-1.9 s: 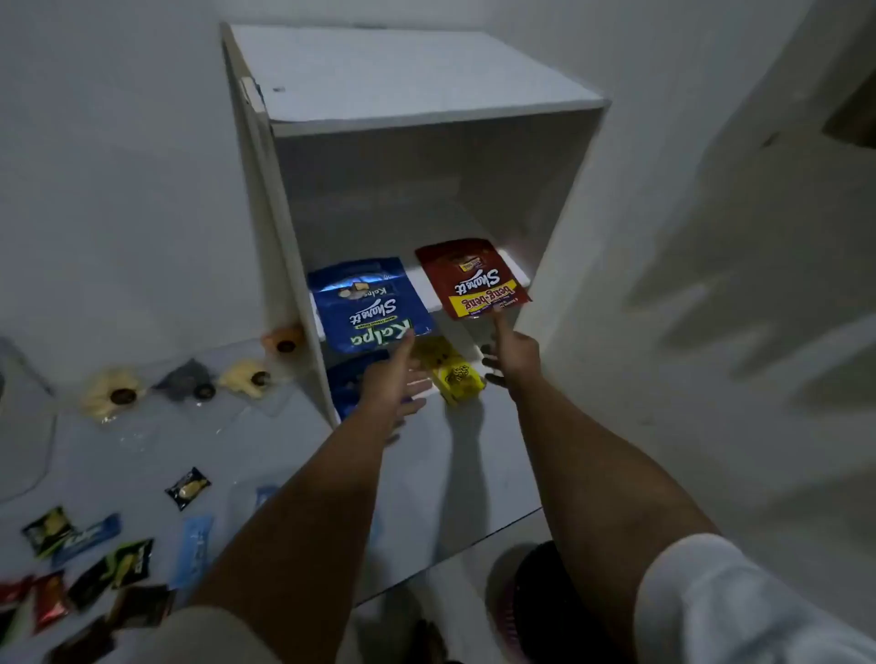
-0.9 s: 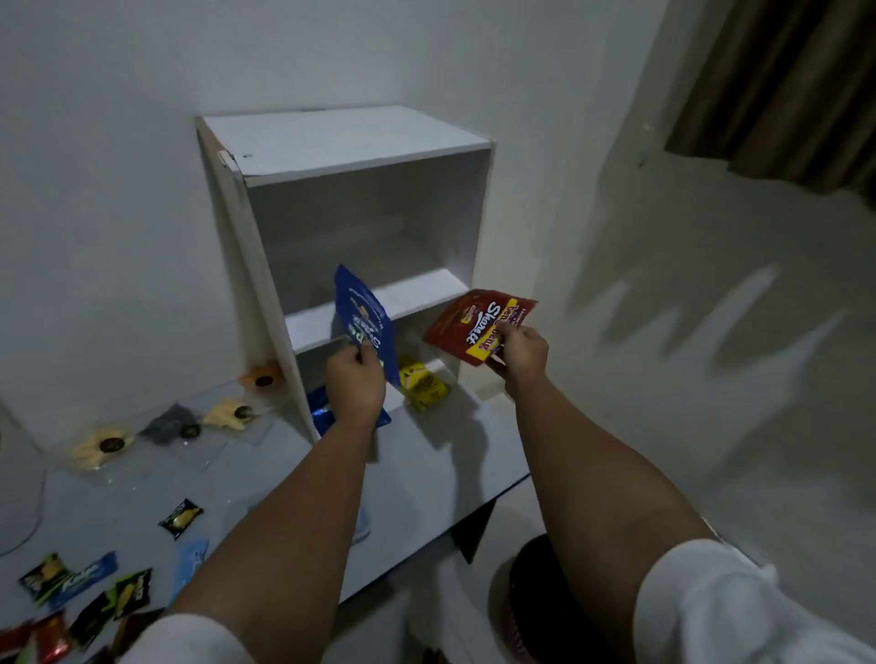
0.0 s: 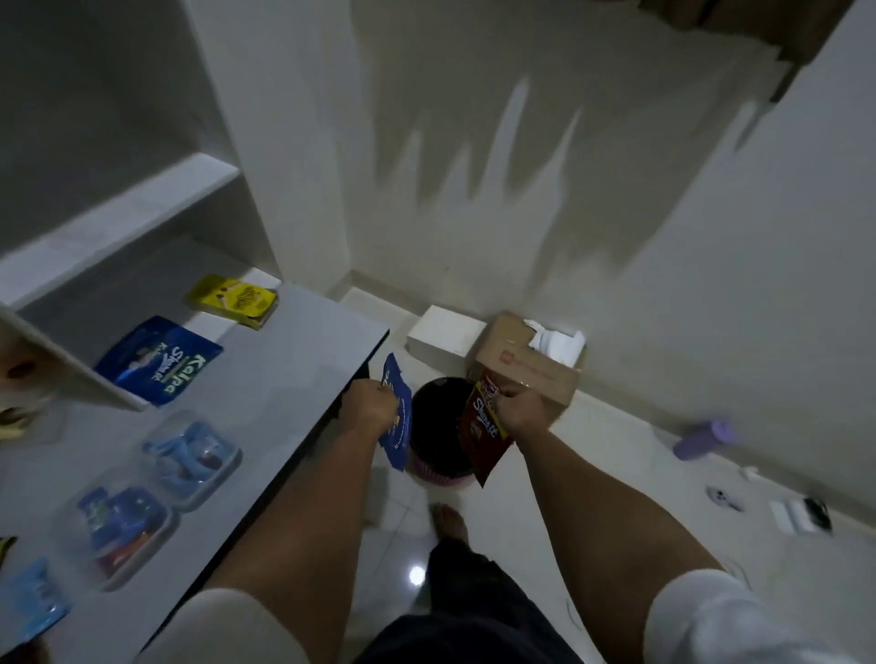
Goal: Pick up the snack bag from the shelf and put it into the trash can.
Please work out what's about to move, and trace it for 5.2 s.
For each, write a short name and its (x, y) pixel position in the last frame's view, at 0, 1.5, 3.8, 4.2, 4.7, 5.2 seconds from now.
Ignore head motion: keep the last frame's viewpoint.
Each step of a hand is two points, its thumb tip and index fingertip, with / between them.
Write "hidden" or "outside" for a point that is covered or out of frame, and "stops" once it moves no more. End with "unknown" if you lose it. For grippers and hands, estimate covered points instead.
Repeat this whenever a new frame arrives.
blue Kalpa snack bag: (397, 411) (455, 432) stops
red Share It snack bag: (483, 429) (441, 445) stops
blue Kalpa snack bag: (159, 360) (159, 360) (166, 335) (186, 319) (325, 350) (426, 389)
yellow snack bag: (234, 298) (234, 298) (221, 289) (261, 297) (412, 359) (492, 415)
left hand: (380, 392)/(383, 408) (407, 351)/(406, 364) (156, 357)/(159, 370) (179, 328)/(169, 335) (312, 354)/(320, 345) (414, 379)/(422, 381)
right hand: (500, 403)/(490, 404) (457, 355)/(455, 359) (241, 300)/(250, 301) (287, 311)/(292, 309) (433, 380)/(433, 371) (504, 430)/(510, 429)

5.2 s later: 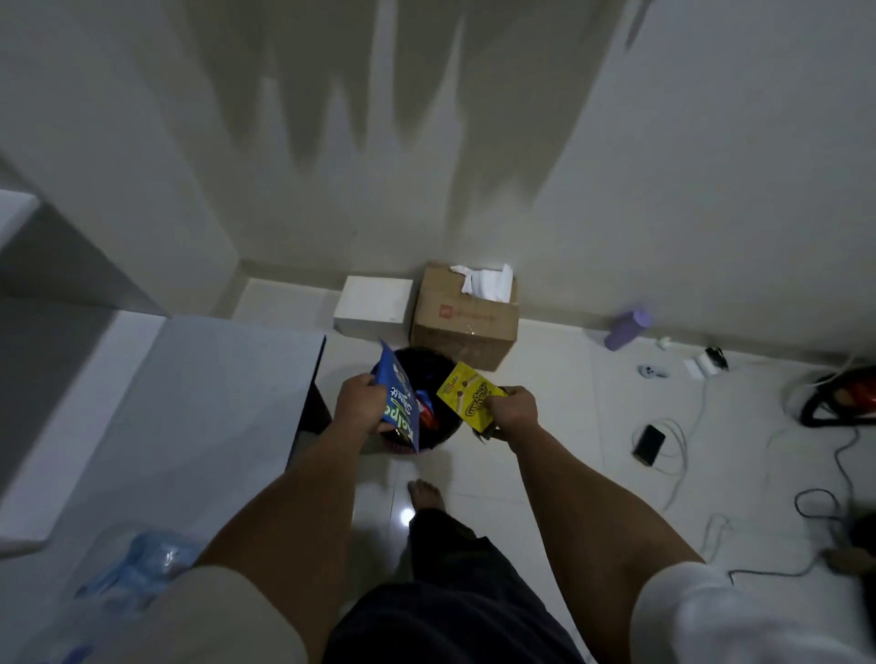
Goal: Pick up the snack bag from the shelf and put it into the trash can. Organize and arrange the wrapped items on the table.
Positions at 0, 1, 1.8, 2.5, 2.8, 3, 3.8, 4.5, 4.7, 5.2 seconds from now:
blue Kalpa snack bag: (398, 398) (408, 371) hidden hidden hidden hidden hidden hidden hidden hidden
yellow snack bag: (471, 397) (437, 382) hidden hidden hidden hidden hidden hidden hidden hidden
left hand: (383, 394)/(391, 391) (366, 374)/(362, 380) outside outside outside outside outside outside outside outside
right hand: (488, 408)/(490, 403) (415, 355)/(418, 356) outside outside outside outside outside outside outside outside

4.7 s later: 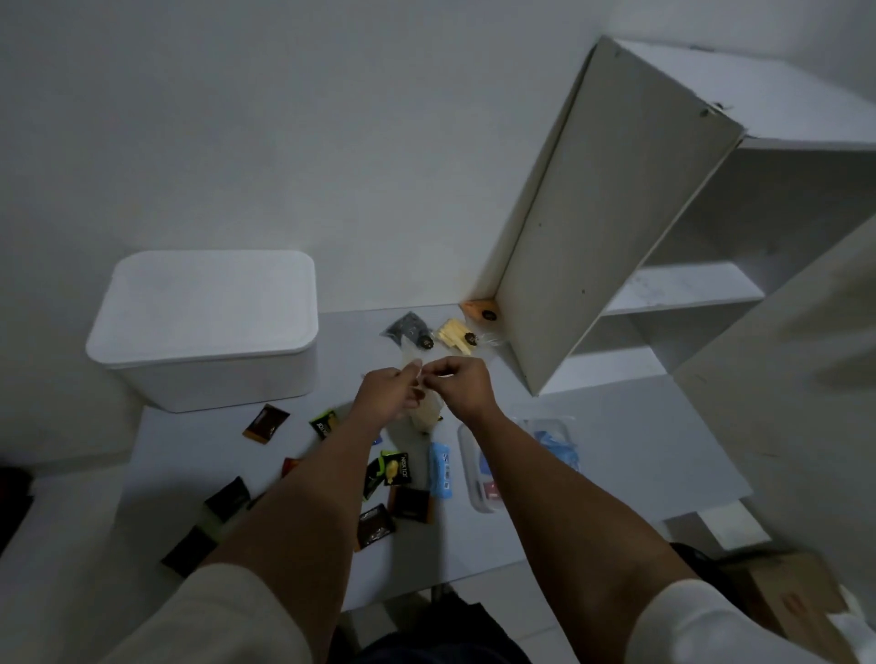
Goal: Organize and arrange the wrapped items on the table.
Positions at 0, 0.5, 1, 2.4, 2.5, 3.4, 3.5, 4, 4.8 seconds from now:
clear pouch of yellow snacks: (426, 403) (448, 387) (430, 353) (390, 376) (382, 385) (336, 412) (330, 415) (325, 414) (321, 407)
left hand: (417, 361)/(420, 384) (446, 372)/(435, 396) (414, 320)/(397, 311) (383, 312)/(391, 330) (377, 321)/(383, 338) (322, 352)/(320, 372) (326, 358)/(319, 372) (322, 363)/(313, 373) (310, 351)/(315, 357)
right hand: (423, 382)/(423, 376) (482, 360)/(468, 355) (449, 319)/(440, 323) (421, 328)/(416, 327) (406, 334)/(402, 334) (352, 371)/(350, 373) (348, 373)/(345, 374) (345, 374)/(345, 375) (358, 360)/(360, 365)

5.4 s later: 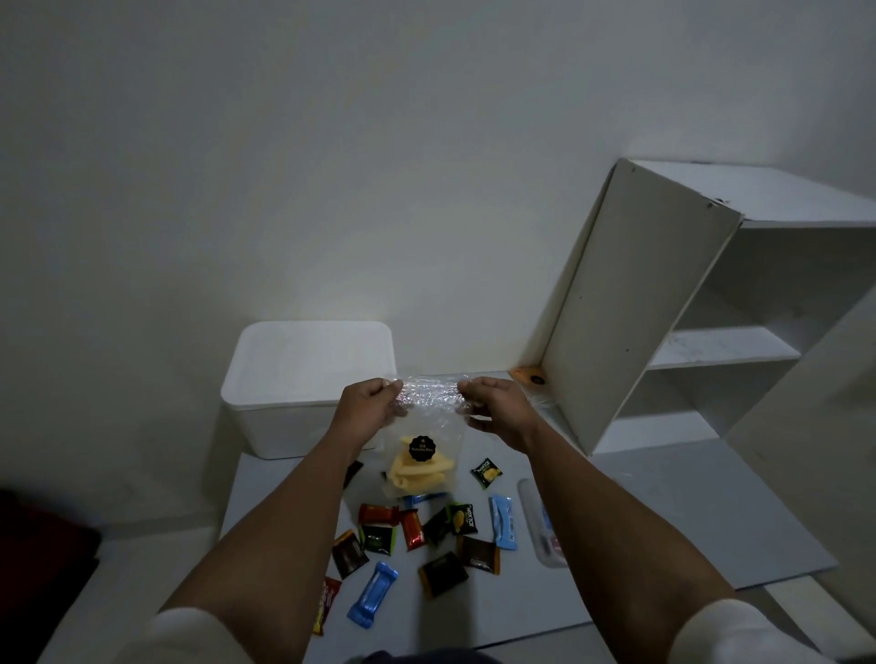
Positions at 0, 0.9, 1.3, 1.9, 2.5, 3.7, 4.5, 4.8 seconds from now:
clear pouch of yellow snacks: (423, 442) (485, 444) (528, 420) (553, 417) (544, 416) (542, 404) (552, 401) (555, 394)
left hand: (400, 385)/(404, 401) (474, 392)/(480, 404) (517, 374)/(525, 380) (542, 374)/(542, 378) (530, 371)/(538, 377) (528, 354)/(524, 374) (539, 350)/(544, 363) (541, 358)/(550, 364)
right hand: (459, 388)/(461, 394) (499, 402)/(508, 407) (532, 386)/(541, 385) (558, 384)/(565, 383) (545, 381)/(552, 380) (560, 376)/(558, 383) (554, 367)/(551, 373) (556, 368)/(556, 375)

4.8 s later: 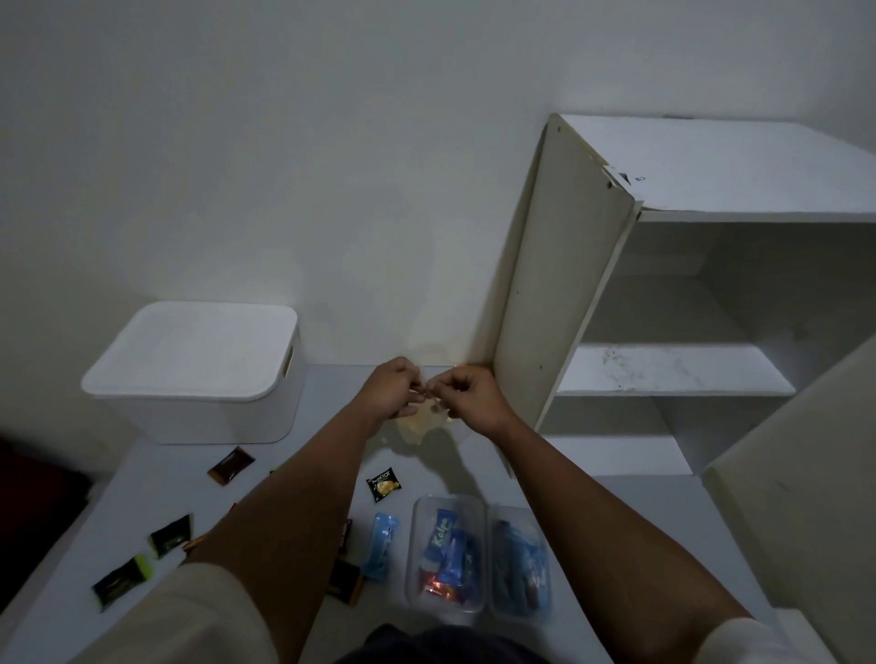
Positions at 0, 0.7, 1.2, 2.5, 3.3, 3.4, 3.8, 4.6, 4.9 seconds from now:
clear pouch of yellow snacks: (422, 418) (380, 453) (290, 469) (256, 431) (224, 498) (223, 506) (231, 502) (341, 371) (330, 351)
left hand: (416, 372)/(421, 380) (384, 415)/(387, 420) (293, 417)/(291, 437) (247, 450)/(244, 467) (242, 413)/(236, 431) (244, 417)/(239, 440) (245, 412)/(242, 436) (341, 379)/(331, 385) (339, 356)/(318, 357)
right hand: (429, 386)/(429, 394) (398, 402)/(397, 415) (313, 410)/(310, 413) (265, 460)/(265, 449) (265, 447)/(277, 452) (262, 459)/(278, 464) (297, 465)/(303, 477) (367, 371)/(356, 364) (353, 348)/(347, 348)

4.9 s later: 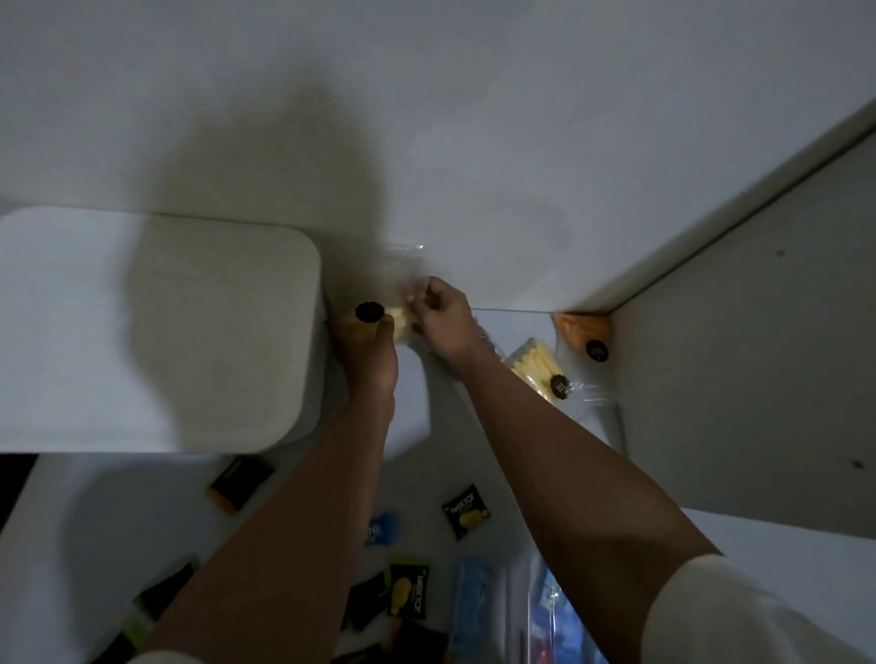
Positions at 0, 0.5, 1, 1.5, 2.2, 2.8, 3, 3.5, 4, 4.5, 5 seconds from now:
clear pouch of dark snacks: hidden (474, 365) (477, 369) (456, 411) outside outside outside outside outside outside outside
left hand: (392, 318)/(350, 305) (450, 366)/(426, 345) (458, 396)/(451, 359) (441, 449)/(425, 410) (372, 617)/(380, 643) outside outside/(284, 660) outside outside outside outside
right hand: (413, 301)/(404, 302) (496, 365)/(492, 373) (517, 432)/(524, 421) (495, 439)/(497, 440) (393, 634)/(382, 651) outside/(368, 632) outside outside outside outside outside

